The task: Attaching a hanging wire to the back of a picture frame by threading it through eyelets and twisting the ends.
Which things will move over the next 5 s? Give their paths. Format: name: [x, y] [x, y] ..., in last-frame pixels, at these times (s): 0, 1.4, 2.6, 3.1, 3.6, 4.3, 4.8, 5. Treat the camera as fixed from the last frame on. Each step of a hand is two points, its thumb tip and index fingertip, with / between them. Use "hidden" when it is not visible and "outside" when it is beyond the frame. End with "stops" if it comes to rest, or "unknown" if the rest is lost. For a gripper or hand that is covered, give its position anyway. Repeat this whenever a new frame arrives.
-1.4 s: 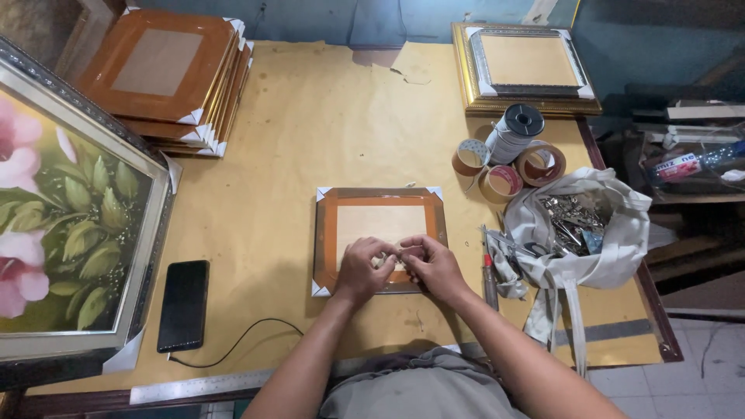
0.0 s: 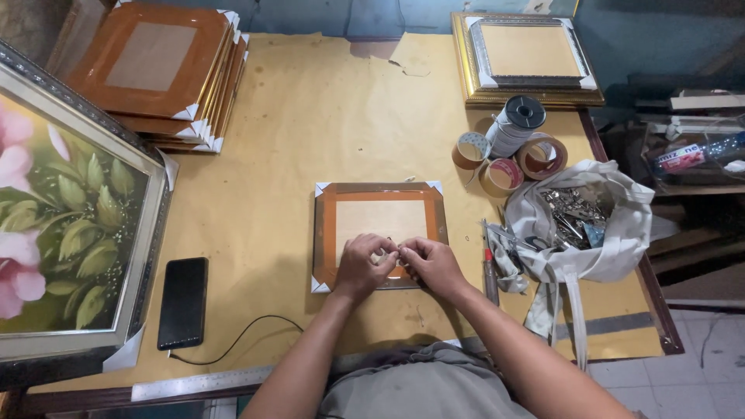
left hand: [397, 255]/[396, 252] [398, 258]/[399, 256] [400, 257]/[399, 253] [394, 254]/[397, 250] [389, 246]/[391, 244] [388, 244]/[385, 236] [394, 249]/[394, 247] [395, 250]/[396, 248]
right hand: [402, 250]/[397, 253] [405, 250]/[400, 263] [406, 254]/[402, 249] [403, 248]/[398, 249] [400, 249]/[397, 245] [406, 245]/[402, 237] [400, 246]/[395, 244] [399, 248]/[396, 247]

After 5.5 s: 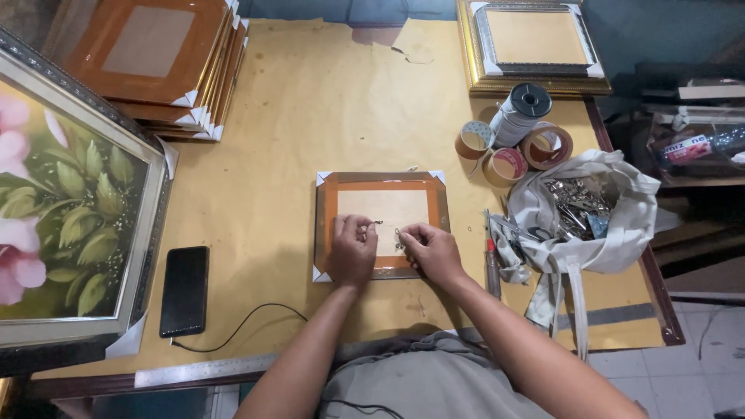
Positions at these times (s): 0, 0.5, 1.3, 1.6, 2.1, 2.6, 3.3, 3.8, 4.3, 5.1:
small dark screw: [378, 222] [376, 226] [373, 232] [377, 233] [391, 228] [391, 235] [390, 236] hidden hidden hidden
left hand: [372, 227]/[370, 228] [389, 235]/[388, 233] [368, 239]/[373, 223] [372, 237]/[377, 235] [387, 230]/[388, 229] [393, 240]/[387, 232] [393, 242]/[389, 237] [395, 246]/[393, 243] stops

